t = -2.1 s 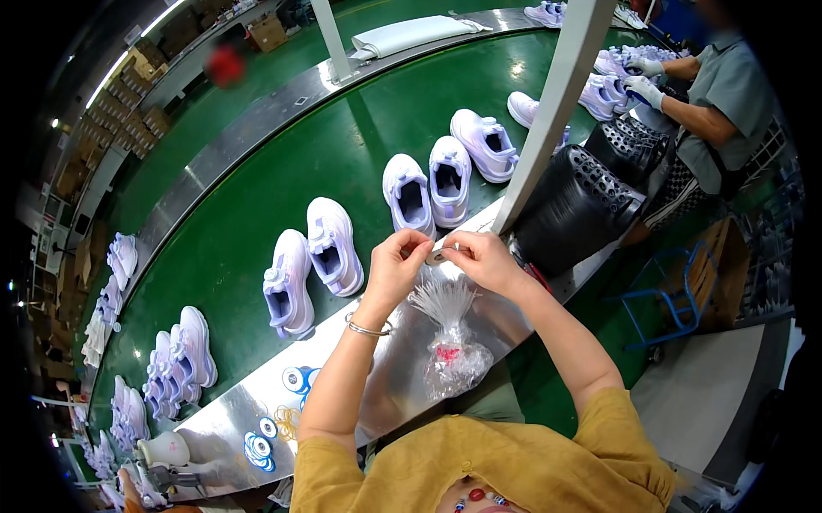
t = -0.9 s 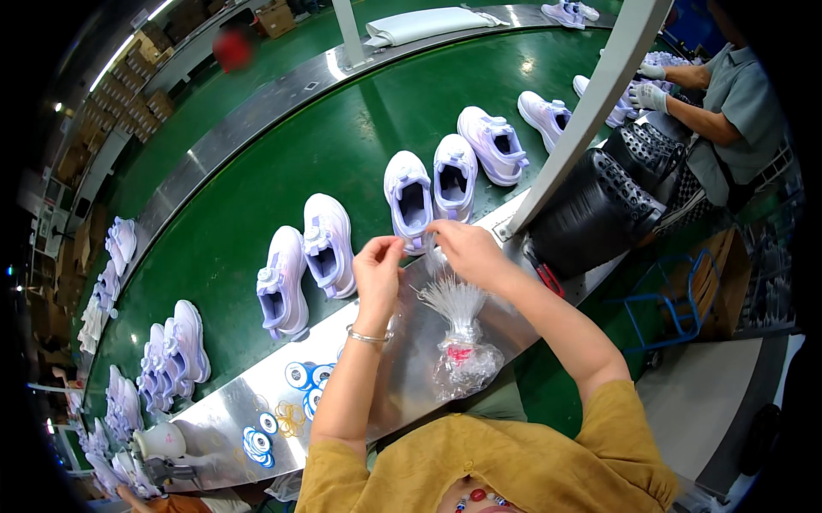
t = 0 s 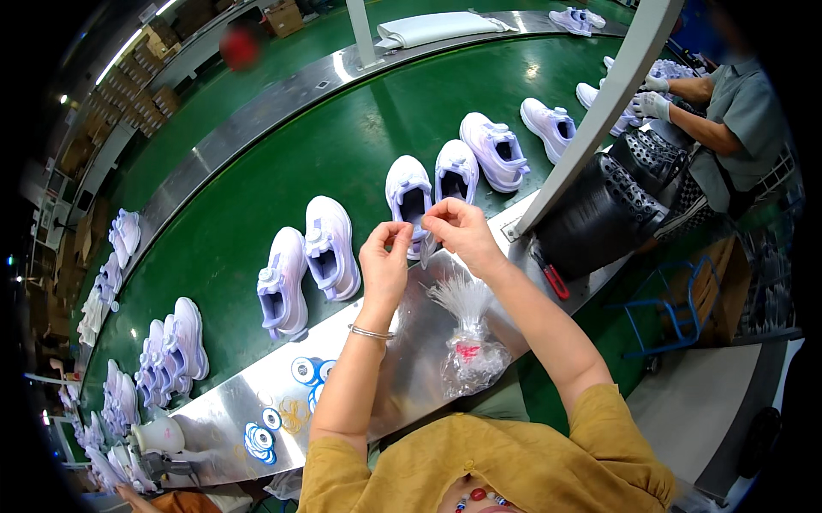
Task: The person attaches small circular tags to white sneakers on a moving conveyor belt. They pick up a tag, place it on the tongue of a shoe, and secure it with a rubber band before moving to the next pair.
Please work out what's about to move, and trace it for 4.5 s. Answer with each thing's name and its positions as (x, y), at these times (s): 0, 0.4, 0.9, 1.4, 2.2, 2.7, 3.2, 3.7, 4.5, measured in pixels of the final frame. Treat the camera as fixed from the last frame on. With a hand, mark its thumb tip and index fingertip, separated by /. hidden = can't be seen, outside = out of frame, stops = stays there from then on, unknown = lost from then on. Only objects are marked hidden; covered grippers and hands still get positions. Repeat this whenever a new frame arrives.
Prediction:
white and lilac sneaker: (408, 199) (408, 199) (408, 199) (408, 199) (375, 223) (362, 224) stops
hang tags on a plastic loop: (425, 251) (408, 261) (394, 270) (371, 280) stops
left hand: (407, 228)/(411, 232) (388, 248)/(386, 224) (378, 261)/(373, 229) (371, 238)/(353, 207) (375, 222)/(380, 188) (356, 232)/(342, 202) (353, 222)/(360, 208) (372, 217)/(373, 210) (360, 218)/(351, 219)
right hand: (425, 221)/(426, 220) (396, 238)/(395, 237) (382, 255)/(385, 254) (394, 221)/(394, 221) (400, 220)/(397, 199) (384, 219)/(375, 212) (364, 227)/(368, 224) (365, 236)/(364, 236) (358, 241)/(358, 239)

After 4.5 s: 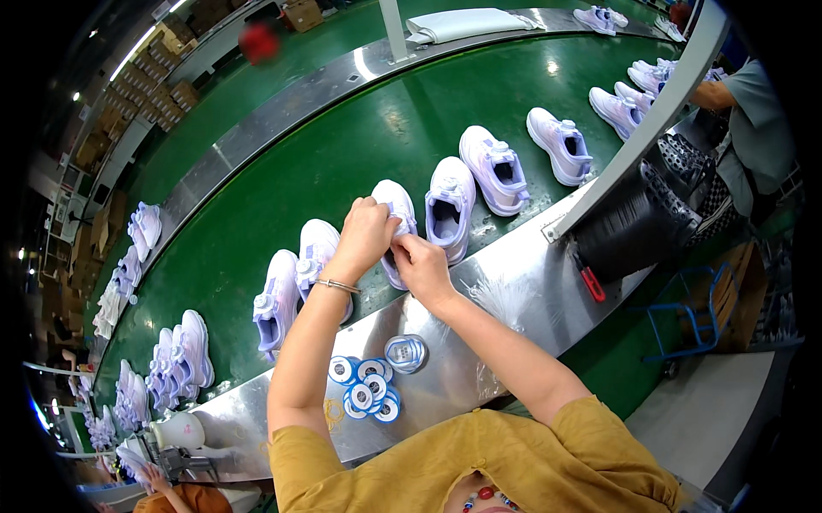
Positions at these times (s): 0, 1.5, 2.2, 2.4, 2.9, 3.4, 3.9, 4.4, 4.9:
white and lilac sneaker: (397, 231) (394, 234) (391, 235) (381, 239) (390, 241) (379, 230) (401, 229) (392, 235) (381, 245)
white and lilac sneaker: (450, 209) (450, 209) (450, 209) (450, 209) (450, 209) (450, 209) (450, 209) (450, 209) (410, 222)
left hand: (398, 220)/(387, 221) (396, 230)/(384, 228) (392, 234)/(381, 226) (359, 233)/(354, 243) (394, 241)/(397, 252) (389, 236)/(389, 245) (408, 233)/(409, 246) (399, 239)/(398, 252) (376, 239)/(359, 240)
right hand: (395, 245)/(395, 243) (389, 251)/(393, 254) (388, 254)/(390, 255) (385, 261)/(380, 250) (386, 239)/(388, 220) (382, 231)/(384, 216) (415, 226)/(412, 212) (398, 236)/(397, 225) (419, 263)/(421, 241)

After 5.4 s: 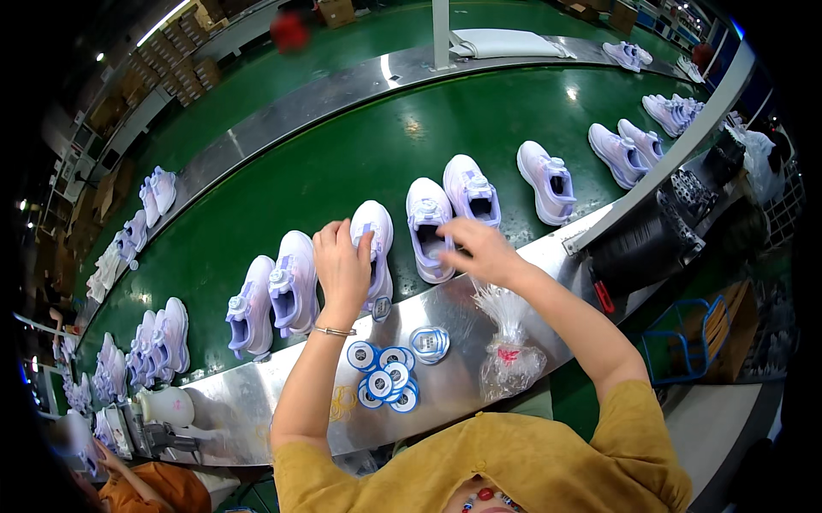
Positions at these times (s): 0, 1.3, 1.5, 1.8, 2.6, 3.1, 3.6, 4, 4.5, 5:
white and lilac sneaker: (374, 251) (316, 260) stops
white and lilac sneaker: (430, 230) (412, 219) (414, 216) (408, 220) (387, 237) (383, 239) (383, 239) (384, 236) (381, 243) (371, 247)
left hand: (368, 236)/(348, 222) (415, 208)/(406, 204) (412, 210)/(414, 202) (412, 210)/(404, 206) (392, 222)/(376, 220) (387, 227)/(374, 223) (388, 229)/(374, 227) (357, 216)/(354, 229) (373, 239)/(373, 255) (367, 246)/(366, 261)
right hand: (444, 254)/(445, 235) (411, 233)/(409, 227) (411, 231)/(408, 224) (408, 237)/(402, 227) (385, 255)/(378, 244) (378, 257)/(377, 254) (380, 258)/(377, 255) (381, 260)/(374, 246) (364, 241)/(372, 223) (356, 227)/(374, 231)

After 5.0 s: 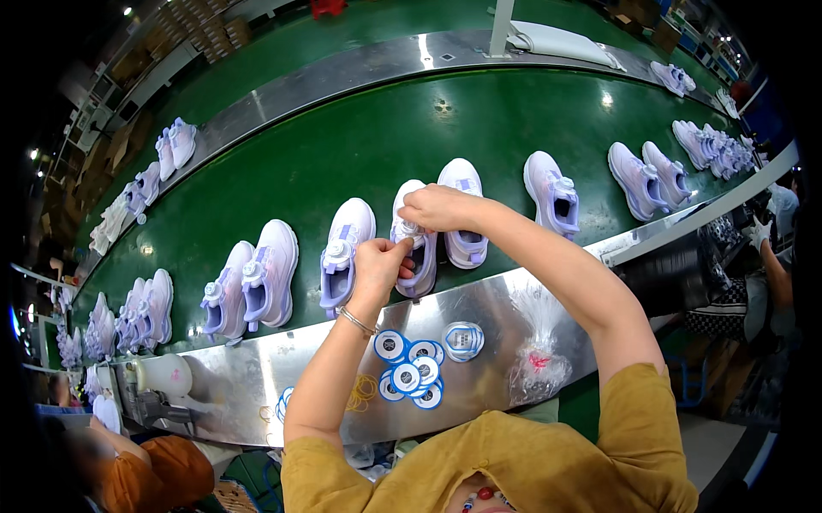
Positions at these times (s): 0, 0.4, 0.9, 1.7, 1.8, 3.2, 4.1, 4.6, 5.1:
white and lilac sneaker: (414, 239) (410, 238) (405, 236) (393, 229) (391, 229) (336, 242) stops
silver-grey hang tag: hidden hidden hidden hidden hidden (523, 383) (506, 384) (491, 413) (467, 436)
clear plastic loop fastener: hidden hidden hidden hidden hidden (580, 286) (583, 379) (512, 413) (468, 430)
left hand: (411, 237)/(407, 253) (403, 242)/(399, 258) (394, 239)/(391, 258) (433, 264)/(408, 265) (434, 265)/(410, 265) (595, 386)/(599, 360) (503, 388)/(498, 367) (490, 411)/(488, 407) (456, 434)/(463, 433)
right hand: (402, 214)/(419, 221) (408, 233)/(398, 219) (405, 221)/(404, 211) (612, 377)/(610, 370) (617, 376)/(614, 369) (579, 289)/(580, 279) (584, 383)/(579, 378) (515, 417)/(520, 414) (478, 434)/(481, 433)

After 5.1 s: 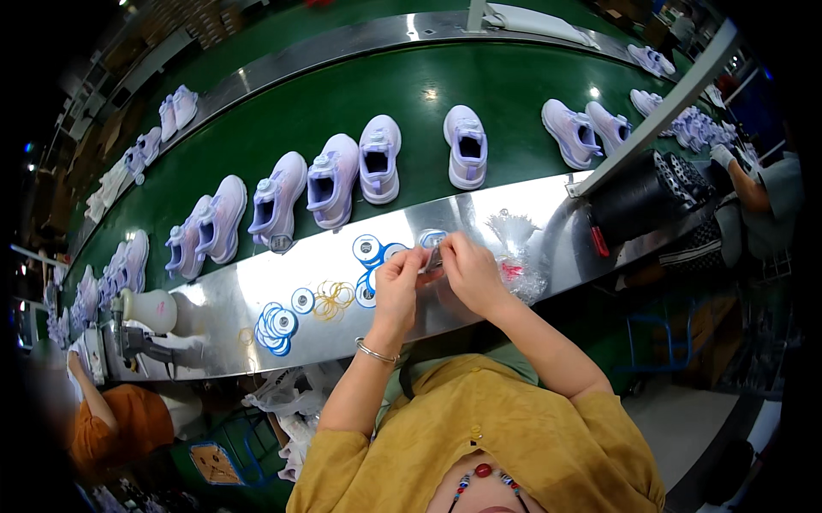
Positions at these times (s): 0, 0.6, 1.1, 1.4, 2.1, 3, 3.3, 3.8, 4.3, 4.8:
white and lilac sneaker: (379, 159) (379, 159) (379, 159) (379, 159) (379, 159) (379, 159) (379, 159) (316, 167) (425, 130) (443, 131)
silver-grey hang tag: (433, 259) (388, 316) (391, 292) (389, 291) hidden hidden hidden hidden hidden hidden
round blue and white tag: hidden (357, 279) (354, 277) (352, 276) (353, 277) (354, 284) (340, 290) (356, 248) hidden hidden
clear plastic loop fastener: (433, 249) (383, 307) (387, 285) (383, 284) (364, 270) (355, 269) (349, 271) (353, 234) (435, 163) (463, 161)
left hand: (422, 254)/(429, 255) (378, 305)/(379, 305) (358, 277)/(345, 277) (349, 274)/(345, 271) (352, 275)/(351, 273) (353, 273)/(353, 273) (340, 271)/(345, 272) (313, 209)/(302, 191) (432, 166)/(426, 154) (450, 161)/(444, 159)
right hand: (443, 251)/(445, 252) (388, 309)/(392, 309) (389, 289)/(395, 290) (386, 286)/(391, 286) (368, 272)/(375, 273) (361, 271)/(367, 275) (354, 277)/(357, 274) (353, 235)/(360, 239) (439, 163)/(442, 166) (476, 163)/(479, 163)

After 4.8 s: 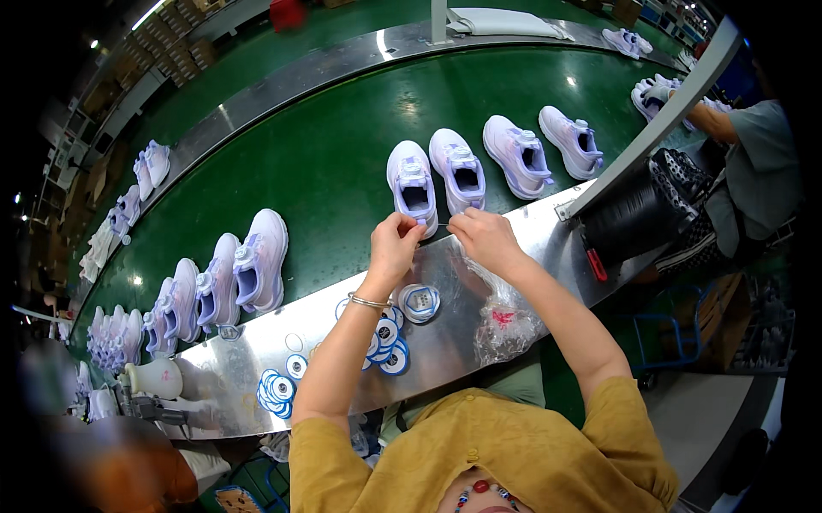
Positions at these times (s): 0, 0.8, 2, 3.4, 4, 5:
white and lilac sneaker: (412, 187) (397, 196) stops
silver-grey hang tag: hidden hidden (405, 246) (370, 252) stops
clear plastic loop fastener: (438, 226) (421, 206) (389, 218) hidden hidden hidden
clear plastic loop fastener: hidden hidden hidden hidden (531, 222) (463, 318)
left hand: (424, 227)/(416, 225) (420, 212)/(422, 212) (386, 227)/(388, 203) (503, 297)/(501, 277) (566, 294)/(558, 266) (407, 337)/(400, 322)
right hand: (454, 228)/(458, 227) (433, 206)/(426, 201) (393, 219)/(393, 220) (512, 239)/(516, 234) (532, 217)/(532, 215) (468, 321)/(464, 317)

